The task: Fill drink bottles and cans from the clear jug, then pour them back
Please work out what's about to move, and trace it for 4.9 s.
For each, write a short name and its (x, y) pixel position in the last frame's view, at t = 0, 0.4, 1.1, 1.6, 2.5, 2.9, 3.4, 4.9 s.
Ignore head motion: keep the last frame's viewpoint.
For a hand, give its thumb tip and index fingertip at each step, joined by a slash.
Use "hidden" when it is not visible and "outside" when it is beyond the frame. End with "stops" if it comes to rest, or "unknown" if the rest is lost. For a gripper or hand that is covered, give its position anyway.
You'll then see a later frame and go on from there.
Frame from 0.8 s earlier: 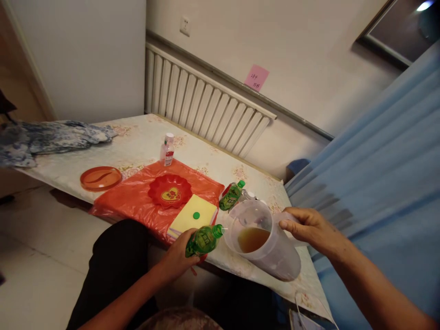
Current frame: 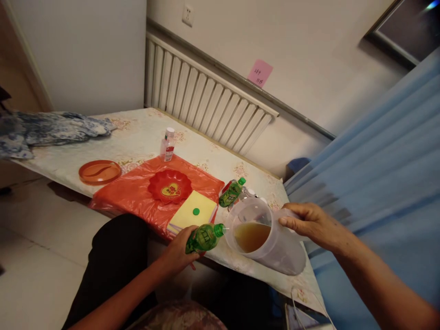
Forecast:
clear plastic jug: (266, 237) (266, 236) (263, 234) (262, 235) (262, 236) (261, 236) (260, 236) (235, 215)
green tea bottle: (203, 238) (204, 239) (204, 240) (203, 240) (203, 241) (203, 241) (203, 242) (192, 236)
left hand: (198, 253)/(200, 229) (198, 253)/(201, 229) (199, 253)/(200, 230) (197, 254)/(199, 230) (196, 254)/(199, 232) (195, 255)/(199, 232) (196, 255)/(199, 231) (186, 251)/(189, 227)
right hand: (278, 219)/(286, 228) (278, 218)/(288, 229) (274, 217)/(283, 226) (272, 217)/(282, 227) (270, 218)/(281, 227) (270, 218)/(280, 228) (268, 218)/(279, 228) (265, 196)/(266, 210)

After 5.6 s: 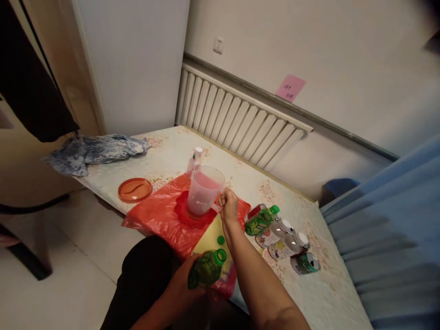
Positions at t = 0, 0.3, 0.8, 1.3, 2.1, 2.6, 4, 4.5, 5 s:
green tea bottle: (206, 270) (205, 268) (207, 268) (224, 277) (232, 293) (233, 290) (234, 291) (237, 283) (264, 278)
green bottle cap: (221, 240) (221, 240) (222, 239) (257, 257) (262, 283) (265, 279) (263, 279) (255, 262) (278, 260)
left hand: (203, 289)/(207, 257) (203, 285)/(205, 255) (205, 288)/(206, 255) (222, 301)/(223, 264) (229, 316)/(232, 277) (231, 315)/(234, 277) (233, 316)/(236, 278) (238, 308)/(237, 268) (263, 297)/(260, 262)
right hand: (227, 190)/(226, 199) (227, 196)/(222, 202) (221, 244)/(220, 237) (257, 265)/(249, 253) (261, 289)/(250, 274) (263, 284)/(254, 272) (258, 287)/(255, 271) (259, 296)/(258, 251) (266, 299)/(271, 267)

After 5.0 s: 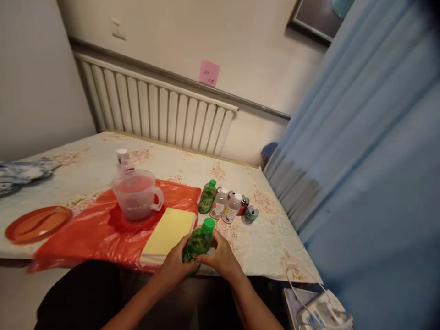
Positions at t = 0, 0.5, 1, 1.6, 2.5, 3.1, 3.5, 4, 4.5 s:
green tea bottle: (197, 245) (228, 237) (249, 223) (246, 219) (246, 217) stops
green bottle cap: (208, 225) (242, 217) (261, 207) (256, 205) (255, 203) stops
left hand: (200, 259)/(198, 234) (218, 252)/(217, 227) (181, 232)/(181, 226) stops
right hand: (196, 259)/(200, 233) (226, 243)/(230, 227) (247, 224)/(252, 217) (243, 220)/(249, 213) (241, 230)/(247, 225) stops

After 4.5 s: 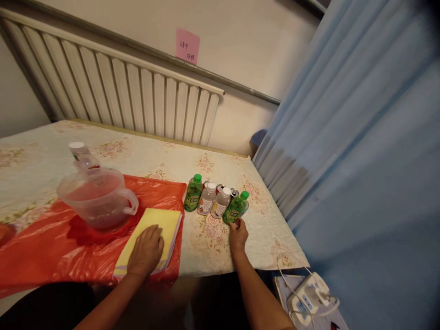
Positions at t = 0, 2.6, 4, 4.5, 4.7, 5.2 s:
clear bottle with red label: (85, 159) (89, 168) hidden (101, 248) (118, 249) (151, 260)
white bottle cap: (77, 146) (78, 149) hidden (61, 229) (85, 231) (145, 236)
left hand: (161, 238)/(162, 229) (100, 176)/(87, 170) unknown

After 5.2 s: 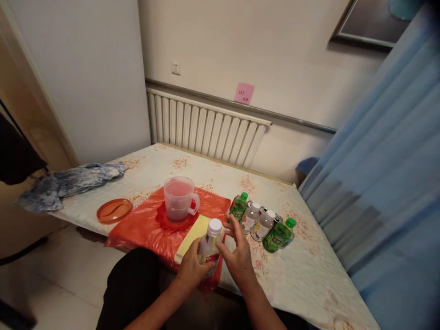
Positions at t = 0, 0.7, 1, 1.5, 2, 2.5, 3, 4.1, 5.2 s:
clear bottle with red label: (210, 248) (219, 258) (219, 258) (220, 261) (220, 262) (219, 263) (218, 262) (190, 261) hidden
white bottle cap: (215, 225) (232, 228) (234, 229) (235, 229) (235, 229) (234, 231) (236, 228) (213, 231) hidden
left hand: (213, 261)/(207, 240) (220, 278)/(214, 248) (218, 280)/(213, 252) (219, 283)/(215, 258) (218, 284)/(214, 257) (217, 284)/(212, 258) (216, 285)/(212, 258) (190, 280)/(183, 257) unknown
right hand: (219, 241)/(230, 215) (224, 235)/(230, 220) (231, 232)/(232, 223) (235, 231)/(234, 224) (235, 232)/(235, 224) (233, 235)/(236, 224) (237, 232)/(237, 222) (211, 233)/(211, 226) (190, 190)/(192, 198)

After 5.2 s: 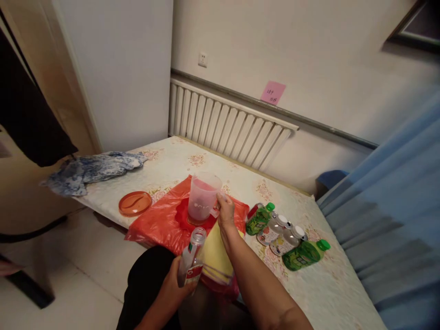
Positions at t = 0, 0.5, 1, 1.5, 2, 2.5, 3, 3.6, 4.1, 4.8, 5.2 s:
clear plastic jug: (203, 197) (244, 210) (305, 277) (334, 299) (349, 305) (350, 302) (341, 295) (339, 293) (344, 298) stops
clear bottle with red label: hidden (202, 263) (227, 270) (237, 272) (243, 272) (245, 273) (243, 272) (243, 273) (244, 274) stops
right hand: (219, 193)/(220, 202) (269, 199)/(272, 213) (333, 249)/(342, 268) (352, 266)/(357, 279) (359, 270)/(365, 281) (356, 265)/(365, 277) (346, 259)/(357, 272) (344, 259)/(354, 271) (346, 263)/(361, 274) stops

